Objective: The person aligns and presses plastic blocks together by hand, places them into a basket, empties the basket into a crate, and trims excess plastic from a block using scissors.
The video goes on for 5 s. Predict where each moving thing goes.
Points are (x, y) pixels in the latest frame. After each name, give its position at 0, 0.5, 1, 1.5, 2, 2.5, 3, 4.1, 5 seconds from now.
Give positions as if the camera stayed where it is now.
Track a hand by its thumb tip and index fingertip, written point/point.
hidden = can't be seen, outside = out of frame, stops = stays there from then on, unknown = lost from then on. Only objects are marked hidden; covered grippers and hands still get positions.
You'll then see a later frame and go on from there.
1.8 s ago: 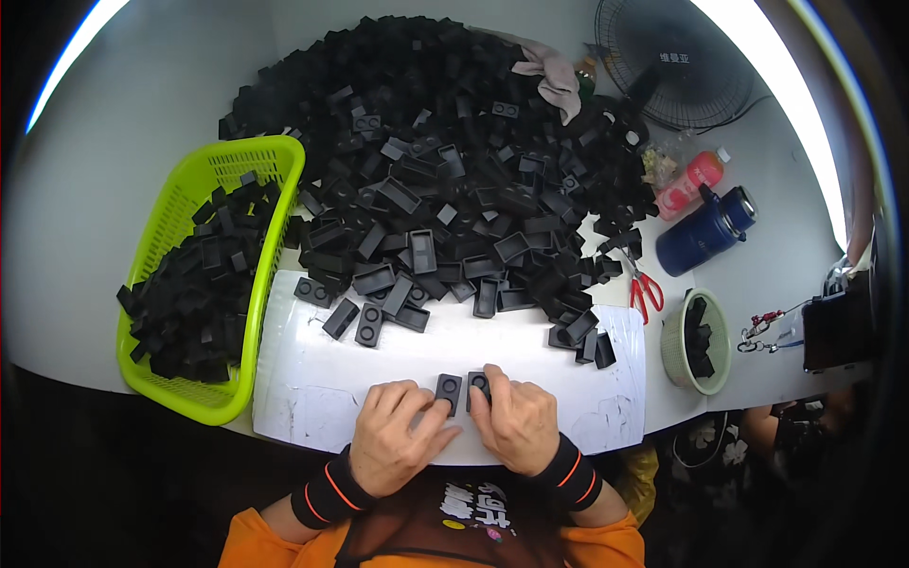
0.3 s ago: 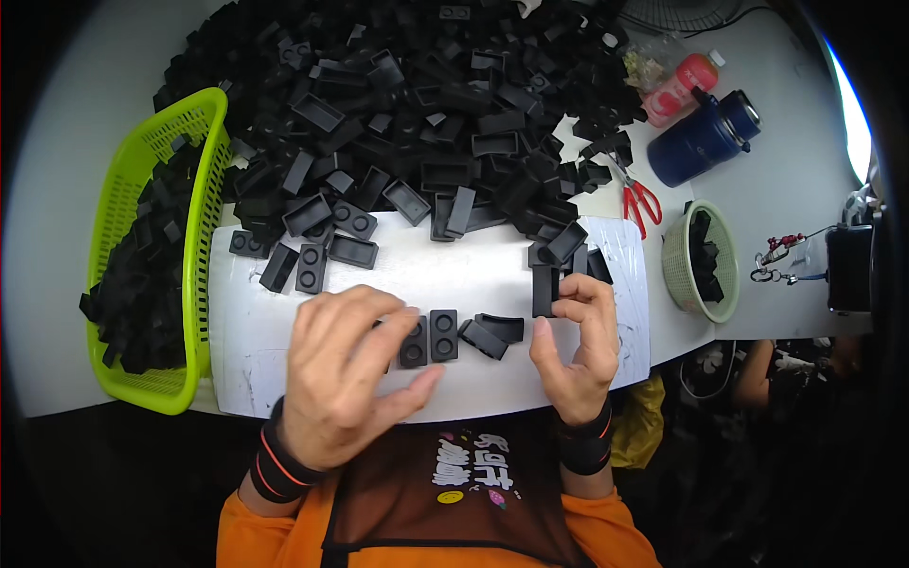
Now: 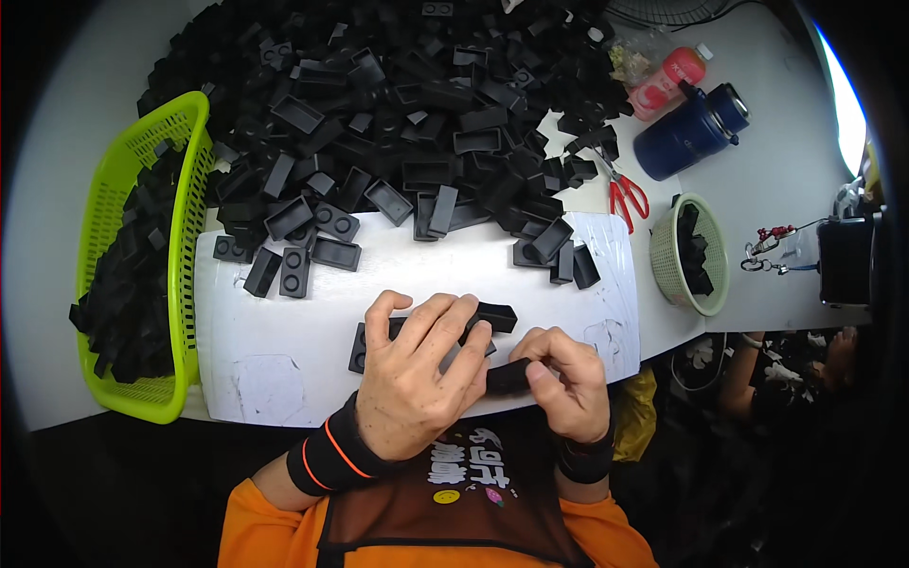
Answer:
black plastic block: hidden (344, 349) (296, 353) (299, 354) (348, 356) (352, 374) (350, 381) (352, 388) (369, 400)
black plastic block: (361, 348) (361, 348) (361, 348) (361, 348) (370, 353) (376, 369) (376, 365) stops
black plastic block: (401, 342) (401, 342) (401, 342) (401, 342) (401, 350) (403, 368) (402, 373) (402, 373) (410, 364)
black plastic block: (476, 345) (429, 334) (429, 334) (429, 334) (433, 348) (433, 361) (430, 369) (430, 369) (441, 366)
black plastic block: (508, 376) (473, 332) (460, 337) (460, 337) (459, 349) (460, 357) (458, 368) (458, 368) (471, 362)
black plastic block: hidden (479, 264) (505, 273) (484, 338) (486, 334) (486, 353) (484, 364) (504, 354) (487, 380)
left hand: (474, 365)/(480, 327) (356, 383)/(354, 316) (332, 385)/(312, 337) (301, 386)/(284, 361) (388, 398)/(381, 323) (401, 404)/(396, 340) (359, 448)/(317, 338) (378, 418)/(334, 358) (379, 409)/(385, 317)
right hand: (519, 365)/(531, 362) (474, 318)/(476, 294) (511, 300)/(515, 266) (451, 376)/(468, 290) (447, 379)/(439, 319) (453, 392)/(446, 313) (476, 404)/(502, 318) (496, 384)/(517, 320) (464, 392)/(447, 315)

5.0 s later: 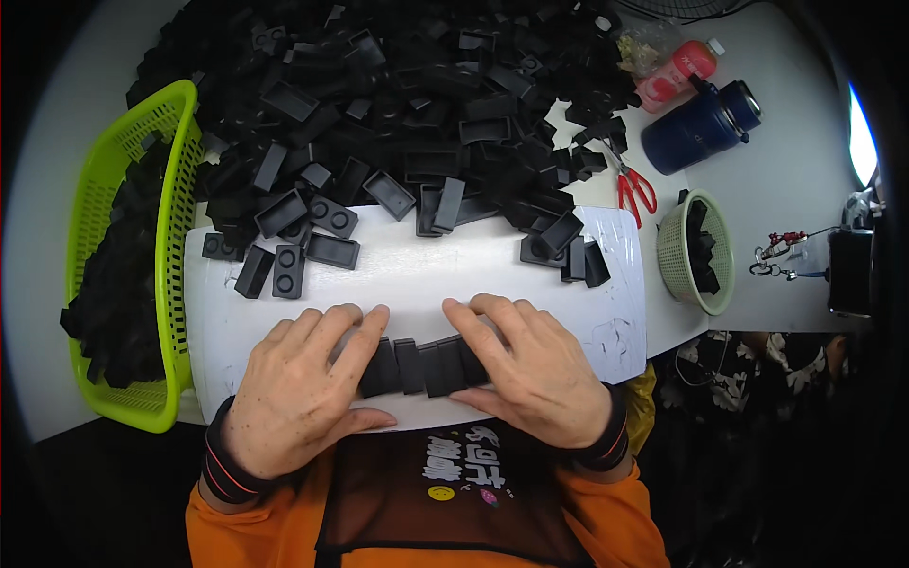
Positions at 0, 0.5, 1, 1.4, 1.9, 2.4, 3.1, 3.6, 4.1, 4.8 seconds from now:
black plastic block: (365, 405) (374, 410) (371, 392) (369, 376) hidden hidden hidden hidden hidden hidden
black plastic block: (378, 368) (395, 410) (369, 361) (389, 375) hidden hidden hidden hidden hidden hidden
black plastic block: (408, 365) (420, 411) (392, 360) (413, 374) hidden hidden hidden hidden hidden hidden
black plastic block: (440, 366) (442, 409) (413, 357) (433, 374) hidden hidden hidden hidden hidden hidden
black plastic block: (472, 362) (462, 405) (434, 355) (452, 374) hidden hidden hidden hidden hidden hidden
black plastic block: (489, 382) (480, 397) (457, 352) (469, 371) hidden hidden hidden hidden hidden hidden
left hand: (375, 413)/(380, 317) (410, 445)/(389, 394) (367, 314)/(347, 319) (371, 393)/(360, 375) (440, 362)/(411, 297) unknown
right hand: (464, 392)/(446, 314) (455, 432)/(456, 388) (453, 326)/(473, 317) (470, 380)/(483, 360) (482, 347)/(462, 314) (456, 247)/(514, 160) (344, 190)/(369, 117) (326, 185)/(341, 155) (323, 171)/(314, 148) (385, 304)/(385, 258)

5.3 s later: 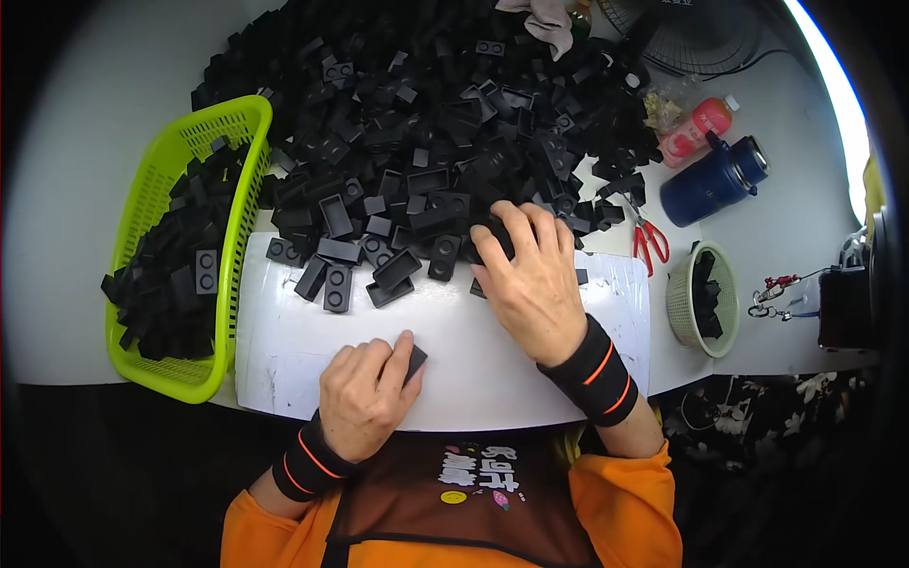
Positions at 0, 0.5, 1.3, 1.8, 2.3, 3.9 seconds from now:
green plastic basket: (187, 248) (187, 248) (187, 248) (181, 257) (297, 238) outside
black plastic block: (412, 364) (423, 377) (415, 387) stops
left hand: (406, 370)/(406, 334) (418, 402)/(407, 352) (136, 221)/(111, 178) (165, 373)/(130, 339) (95, 269)/(116, 159) (575, 236)/(600, 247)
right hand: (483, 275)/(486, 236) (448, 371)/(456, 348) (350, 239)/(334, 220) (253, 118)/(258, 88) (628, 173)/(613, 141) outside

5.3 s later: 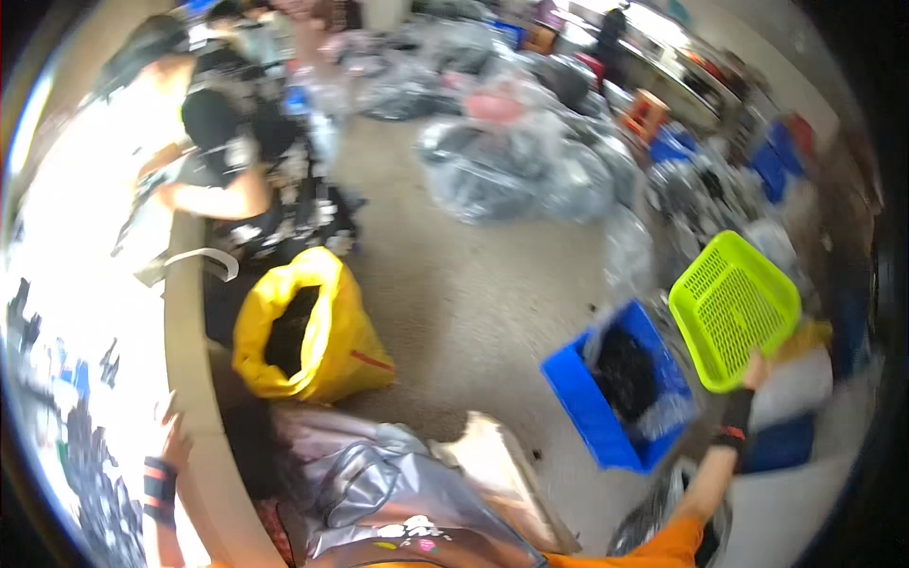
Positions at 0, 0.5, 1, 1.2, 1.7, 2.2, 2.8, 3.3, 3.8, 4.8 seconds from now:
green plastic basket: (733, 310) (246, 380) outside hidden outside hidden hidden hidden hidden hidden
left hand: (186, 446)/(179, 417) (172, 515)/(173, 453) unknown
right hand: (744, 345)/(754, 338) (417, 250)/(377, 242) (134, 487)/(116, 474) outside/(157, 562) outside unknown

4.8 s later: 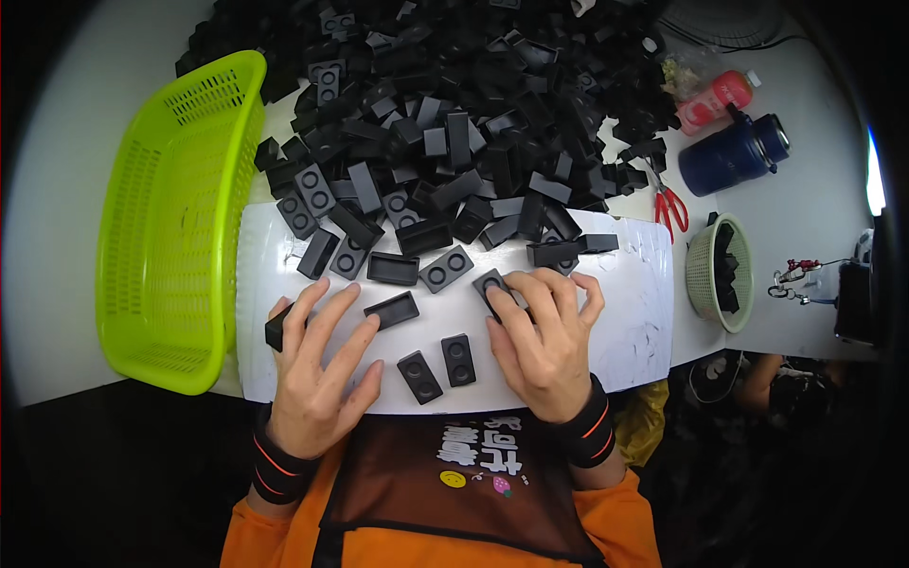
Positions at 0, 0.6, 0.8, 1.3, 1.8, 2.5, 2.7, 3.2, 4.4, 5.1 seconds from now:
black plastic block: (419, 376) (419, 376) (419, 376) (419, 376) (419, 376) (419, 373) (418, 406) (422, 354) (431, 365) (437, 400)
black plastic block: (457, 359) (457, 359) (457, 359) (457, 359) (457, 359) (445, 371) (444, 406) (452, 351) (454, 364) (457, 394)
black plastic block: (494, 293) (466, 370) (466, 370) (466, 370) (466, 370) (473, 368) (473, 404) (484, 350) (472, 368) (476, 392)
black plastic block: (278, 329) (310, 363) (291, 363) (378, 385) (388, 376) (388, 367) (387, 400) (391, 363) (401, 362) (416, 398)
black plastic block: hidden (553, 317) (502, 363) (494, 373) (494, 373) (502, 365) (501, 402) (512, 352) (494, 369) (494, 390)
black plastic block: hidden (484, 277) (484, 277) (472, 277) (523, 360) (527, 359) (524, 397) (536, 360) hidden (513, 390)
left hand: (354, 365)/(361, 321) (327, 392)/(328, 362) (291, 382)/(286, 354) (358, 375)/(358, 351) (404, 419)/(389, 346) (400, 413)/(387, 351) (407, 439)/(406, 408) (394, 393)/(376, 333) (424, 406)/(433, 322) (436, 432)/(424, 386)
right hand: (495, 327)/(497, 290) (531, 342)/(547, 309) (496, 390)/(506, 364) (496, 307)/(501, 261) (509, 405)/(536, 353) (505, 393)/(530, 333) (503, 427)/(517, 388) (524, 389)/(547, 330) (489, 402)/(484, 336) (490, 417)/(498, 386)

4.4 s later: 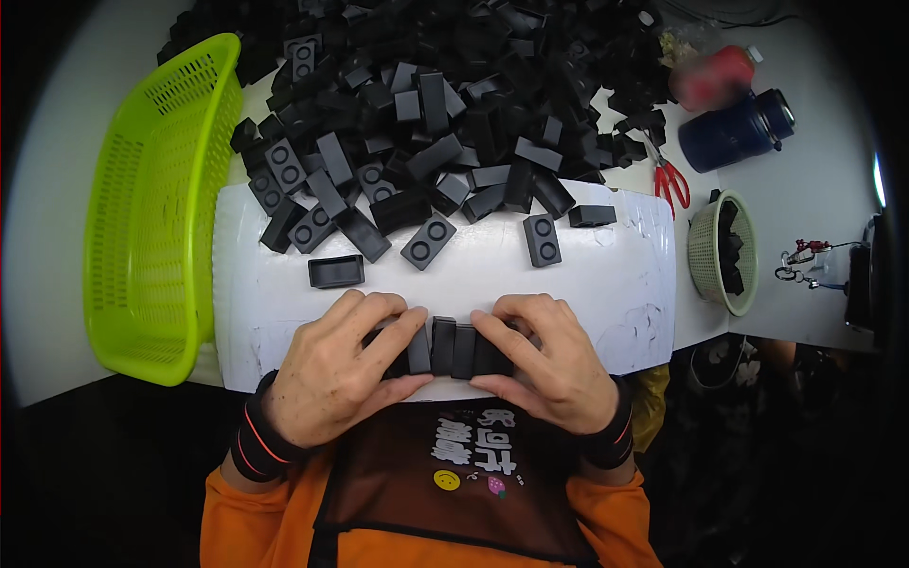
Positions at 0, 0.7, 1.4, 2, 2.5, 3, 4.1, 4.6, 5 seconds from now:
black plastic block: (419, 348) (425, 385) (421, 343) (420, 385) (424, 392) (425, 373) hidden hidden hidden
black plastic block: (443, 346) (446, 379) (443, 345) (444, 386) (448, 395) (447, 371) hidden hidden hidden
black plastic block: (463, 351) (467, 377) (463, 346) (466, 385) (473, 393) (469, 370) hidden hidden hidden
black plastic block: (386, 345) (402, 383) (401, 345) (396, 385) (397, 393) (408, 374) hidden hidden hidden
black plastic block: (486, 352) (486, 375) (482, 344) (488, 382) (496, 390) (490, 369) hidden hidden hidden
black plastic block: hidden (506, 375) (502, 341) (511, 379) (519, 385) hidden hidden hidden hidden
black plastic block: (337, 271) (337, 271) (337, 271) (337, 271) (337, 271) (337, 271) (337, 271) (326, 280) (404, 339)
black plastic block: (428, 241) (428, 241) (428, 241) (428, 241) (428, 241) (428, 241) (428, 241) (434, 244) (446, 332)
left hand: (411, 391)/(419, 301) (424, 419)/(410, 370) (410, 379)/(399, 323) (406, 422)/(397, 390) (412, 429)/(405, 403) (405, 364)/(391, 355) (441, 384)/(406, 321) (338, 319)/(327, 271) (389, 329)/(403, 304)
right hand: (481, 387)/(474, 317) (481, 404)/(489, 371) (485, 373)/(508, 329) (484, 415)/(515, 391) (486, 424)/(525, 399) (489, 366)/(510, 349) (554, 358)/(542, 335) (438, 290)/(443, 243) (467, 291)/(481, 253)

